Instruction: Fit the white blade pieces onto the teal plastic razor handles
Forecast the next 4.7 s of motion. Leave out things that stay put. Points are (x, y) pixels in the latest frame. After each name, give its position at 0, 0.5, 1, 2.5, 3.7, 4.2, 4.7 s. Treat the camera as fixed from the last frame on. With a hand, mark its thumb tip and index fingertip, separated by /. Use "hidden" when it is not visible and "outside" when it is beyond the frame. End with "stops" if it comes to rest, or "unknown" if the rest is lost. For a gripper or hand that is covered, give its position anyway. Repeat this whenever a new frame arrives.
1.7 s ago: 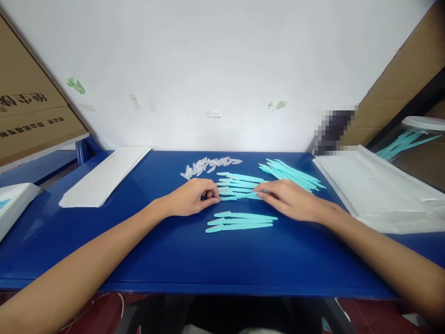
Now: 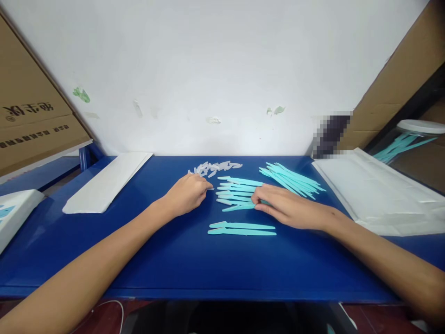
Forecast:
teal razor handle: (242, 225) (242, 225) (242, 225) (242, 225) (240, 206) (240, 202) (245, 202)
left hand: (205, 189)/(212, 191) (227, 210)/(225, 207) (225, 207)/(224, 208) (210, 185)/(216, 179) (207, 186)/(213, 185) (209, 183)/(213, 181) (215, 182)/(212, 183)
right hand: (259, 206)/(259, 210) (263, 193)/(253, 187) (260, 202)/(250, 202) (248, 218)/(249, 215) (252, 208)/(256, 211) (252, 203)/(255, 206) (263, 185)/(257, 184)

